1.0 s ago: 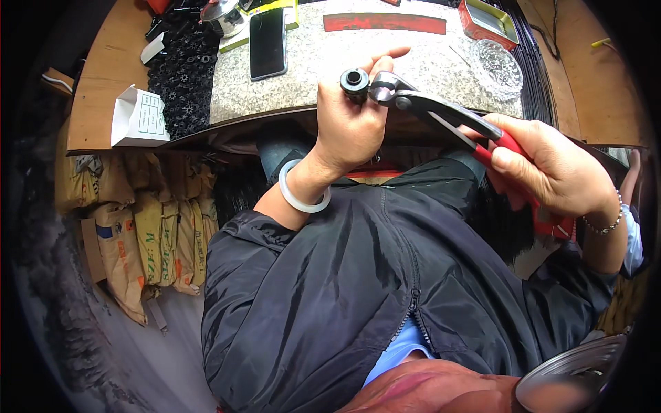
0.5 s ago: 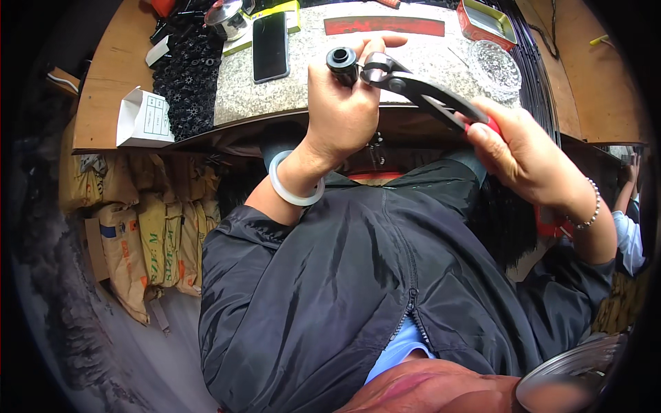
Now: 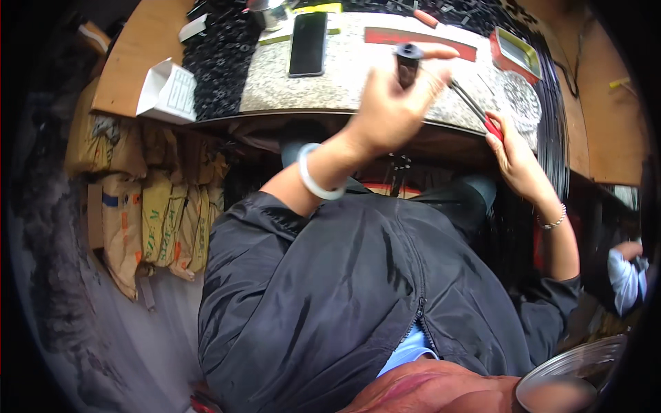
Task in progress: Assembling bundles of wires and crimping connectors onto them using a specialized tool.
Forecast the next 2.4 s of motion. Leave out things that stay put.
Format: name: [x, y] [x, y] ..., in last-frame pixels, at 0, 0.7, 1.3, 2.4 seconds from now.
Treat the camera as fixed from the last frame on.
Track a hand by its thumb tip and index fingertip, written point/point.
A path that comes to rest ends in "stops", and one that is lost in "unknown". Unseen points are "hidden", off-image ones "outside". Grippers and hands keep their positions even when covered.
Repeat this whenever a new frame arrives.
red-handled crimping pliers: [483, 118] [479, 102] [478, 109] [478, 109]
black wire bundle with round connector: [408, 65] [191, 129] hidden hidden
left hand: [443, 78]/[451, 67] [221, 131]/[200, 115] [264, 256]/[244, 244] [329, 173]/[324, 175]
right hand: [490, 137]/[489, 113] [458, 129]/[461, 113] [447, 129]/[448, 116] [561, 120]/[562, 130]

